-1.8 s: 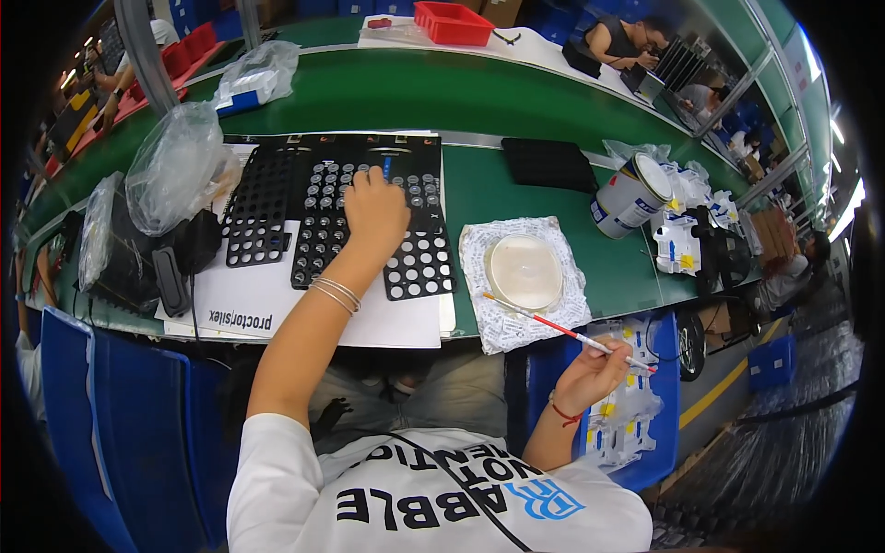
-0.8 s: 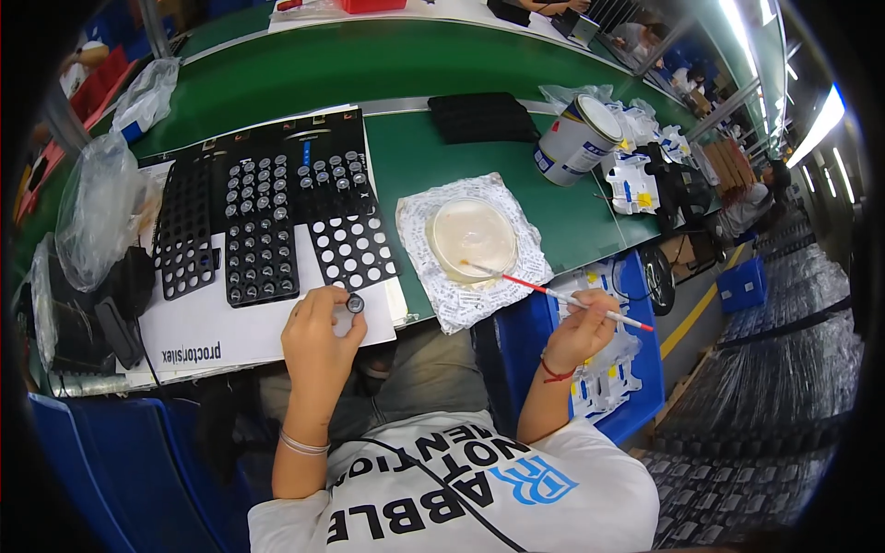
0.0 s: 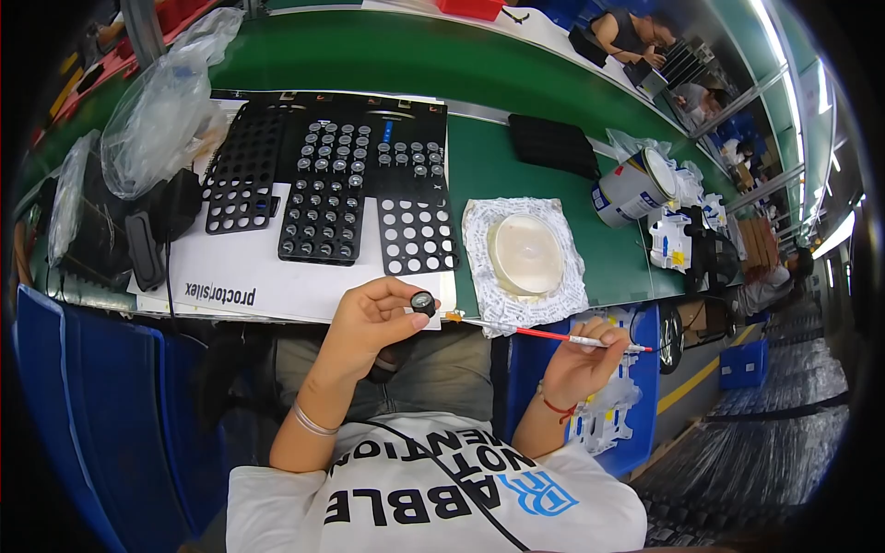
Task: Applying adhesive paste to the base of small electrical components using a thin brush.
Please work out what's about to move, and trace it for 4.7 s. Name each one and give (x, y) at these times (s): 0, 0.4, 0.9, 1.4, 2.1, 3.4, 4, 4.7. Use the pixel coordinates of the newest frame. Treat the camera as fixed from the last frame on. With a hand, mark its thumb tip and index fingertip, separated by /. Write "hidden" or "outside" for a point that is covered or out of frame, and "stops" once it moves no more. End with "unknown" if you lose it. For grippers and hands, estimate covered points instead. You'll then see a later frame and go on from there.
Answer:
thin red and white brush: (550, 335) (544, 336) (547, 334) (562, 321) (565, 319) (597, 324) (594, 322) (597, 311)
small round black component: (423, 303) (428, 314) (432, 316) (370, 225) (326, 187) hidden (339, 179) (339, 179)
small round black component: (420, 170) (420, 170) (420, 170) (420, 170) (420, 170) (431, 196) (409, 288) (429, 281)
left hand: (422, 319)/(422, 296) (421, 326)/(423, 306) (423, 324)/(434, 314) (373, 243)/(362, 220) (331, 191)/(320, 182) (426, 208)/(419, 193) (398, 296)/(397, 285) (424, 291)/(423, 275)
right hand: (629, 340)/(606, 344) (627, 343)/(602, 345) (625, 342)/(600, 344) (629, 342)/(608, 340) (625, 340)/(606, 340) (635, 346)/(620, 342) (633, 337)/(614, 334) (646, 337)/(631, 333)

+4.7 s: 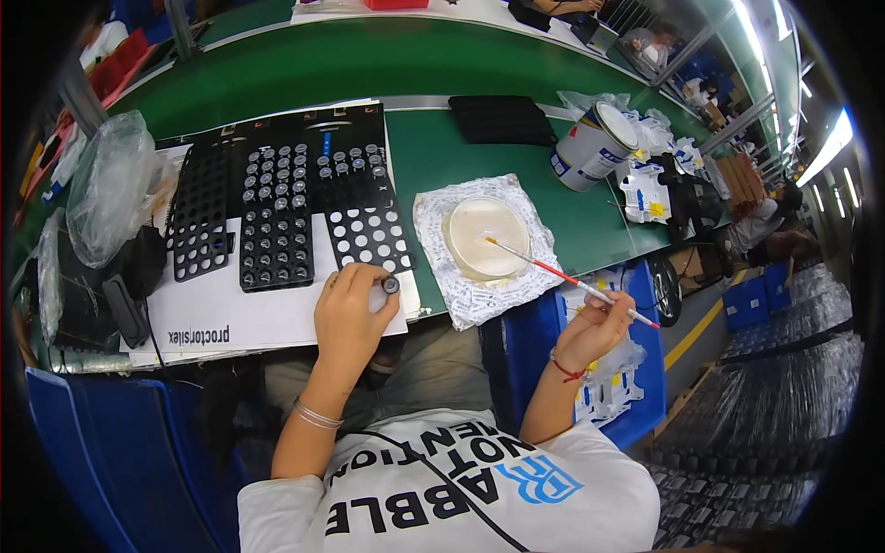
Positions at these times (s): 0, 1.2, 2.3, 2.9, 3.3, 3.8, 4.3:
thin red and white brush: (573, 282) (510, 311) (508, 317) (527, 295) (532, 291) (534, 287) (558, 288)
small round black component: (390, 285) (381, 299) (385, 308) (317, 259) (256, 214) (258, 214) (264, 206)
left hand: (387, 295)/(381, 280) (384, 313)/(379, 292) (385, 326)/(381, 309) (322, 275)/(309, 253) (264, 218)/(250, 208) (260, 218)/(251, 208) (392, 183)/(368, 178)
right hand: (630, 301)/(613, 299) (590, 307)/(570, 312) (591, 313)/(569, 317) (600, 304)/(580, 305) (597, 304)/(580, 303) (597, 303)/(584, 299) (616, 309)/(599, 307)

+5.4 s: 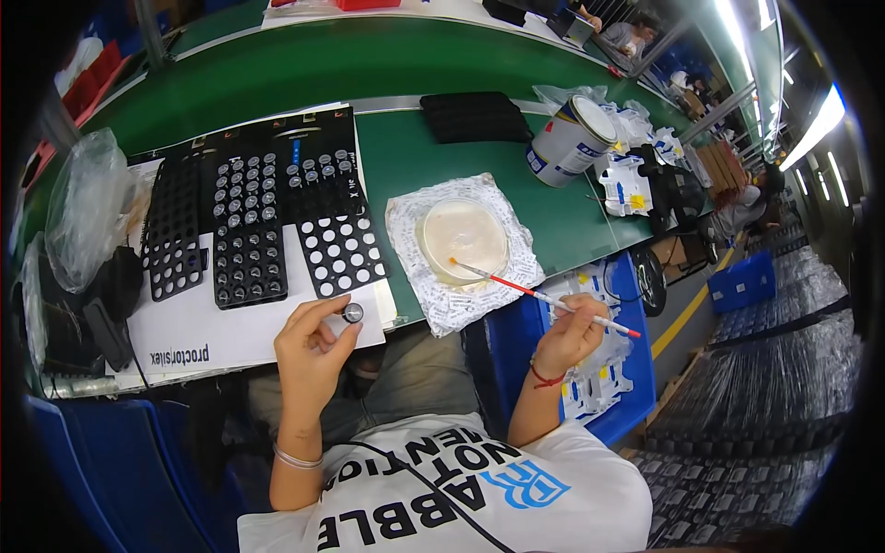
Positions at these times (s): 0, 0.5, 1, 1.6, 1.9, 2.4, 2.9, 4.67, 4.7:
thin red and white brush: (545, 297) (503, 317) (490, 320) (493, 329) (493, 323) (509, 306) (512, 301) (549, 295) (549, 296)
small round black component: (353, 312) (357, 318) (362, 330) (362, 330) (362, 333) (282, 282) (209, 239) (216, 226) (216, 226)
small round black component: (295, 182) (295, 182) (295, 182) (295, 182) (295, 182) (295, 182) (295, 182) (353, 295) (356, 301)
left hand: (353, 330)/(343, 304) (363, 333)/(357, 310) (363, 343)/(361, 323) (364, 344)/(359, 328) (360, 342)/(362, 331) (290, 298)/(276, 276) (220, 235)/(208, 226) (352, 303)/(341, 285) (354, 311)/(344, 293)
right hand: (594, 306)/(575, 305) (586, 307)/(564, 314) (575, 308)/(553, 317) (582, 318)/(557, 325) (576, 314)/(553, 322) (587, 307)/(565, 312) (586, 304)/(566, 306) (595, 309)/(582, 307) (593, 308)/(579, 307)

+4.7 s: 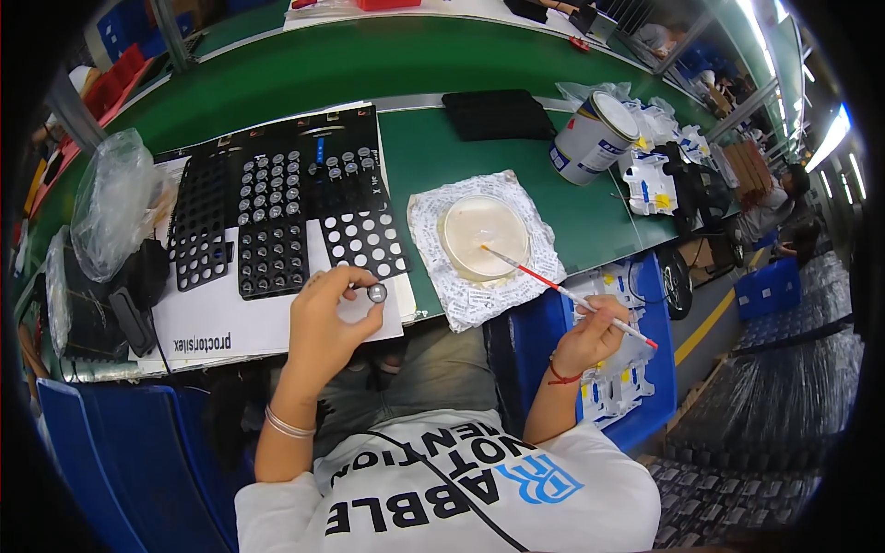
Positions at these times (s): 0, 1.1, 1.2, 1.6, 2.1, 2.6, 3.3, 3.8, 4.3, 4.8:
thin red and white brush: (568, 294) (515, 320) (514, 318) (519, 321) (519, 316) (535, 301) (535, 297) (549, 301) (575, 294) (569, 297)
small round black component: (376, 293) (388, 316) (389, 319) (390, 318) (393, 321) (295, 234) (289, 229) (291, 227) stops
small round black component: (314, 169) (314, 169) (314, 169) (314, 169) (314, 169) (314, 169) (314, 169) (317, 169) (321, 170) (352, 318)
left hand: (374, 303)/(365, 286) (386, 331)/(383, 312) (385, 331)/(386, 314) (385, 328)/(390, 312) (388, 331)/(397, 311) (302, 248)/(289, 234) (293, 238)/(279, 228) (323, 179)/(310, 154) (322, 182)/(319, 166) (349, 331)/(342, 319)
right hand: (612, 308)/(598, 306) (600, 311)/(577, 319) (599, 311)/(575, 318) (607, 313)/(581, 319) (600, 310)/(577, 318) (608, 304)/(588, 307) (606, 300)/(587, 303) (617, 311)/(600, 311) (630, 313)/(614, 310) (609, 307)/(594, 305)

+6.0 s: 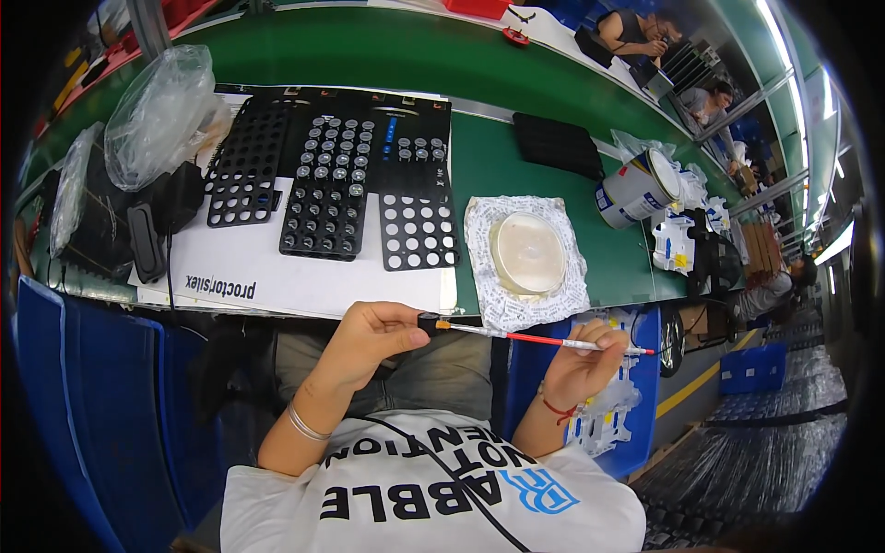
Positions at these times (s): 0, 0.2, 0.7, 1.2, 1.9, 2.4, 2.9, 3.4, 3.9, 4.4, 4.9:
thin red and white brush: (545, 340) (548, 337) (553, 334) (555, 328) (556, 325) (564, 324) (584, 320) (591, 322) (552, 332) (539, 330) (546, 335)
small round black component: (427, 324) (431, 322) (400, 291) (330, 195) (331, 191) (333, 190) stops
small round black component: (405, 155) (405, 155) (405, 155) (405, 155) (405, 155) (405, 155) (405, 150) (404, 271) (416, 289) (425, 304) (427, 303)
left hand: (422, 337)/(427, 321) (423, 337)/(432, 321) (397, 304)/(394, 283) (329, 205)/(319, 188) (334, 201)/(318, 188) (398, 164)/(387, 146) (406, 158)/(394, 143) (402, 287)/(400, 261) (414, 305)/(414, 283) (420, 319)/(424, 302) (421, 318)/(429, 302)

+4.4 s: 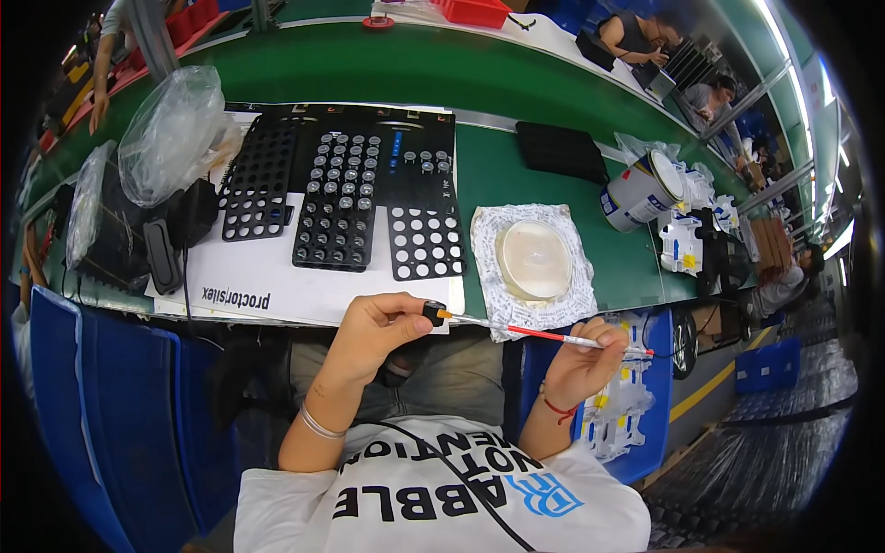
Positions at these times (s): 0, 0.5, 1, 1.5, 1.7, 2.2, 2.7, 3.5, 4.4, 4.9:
thin red and white brush: (545, 335) (551, 340) (551, 337) (563, 329) (560, 327) (563, 325) (565, 324) (569, 322) (572, 318) (576, 326)
small round black component: (433, 312) (435, 311) (433, 311) (322, 209) (320, 204) (324, 205) (324, 205) (319, 211) hidden hidden
left hand: (428, 327)/(431, 311) (429, 325)/(437, 310) (427, 322)/(436, 307) (326, 219)/(315, 204) (321, 215)/(310, 202) (324, 217)/(313, 201) (323, 215)/(313, 206) (319, 216)/(310, 214) (333, 194)/(327, 195) (401, 163)/(395, 159)

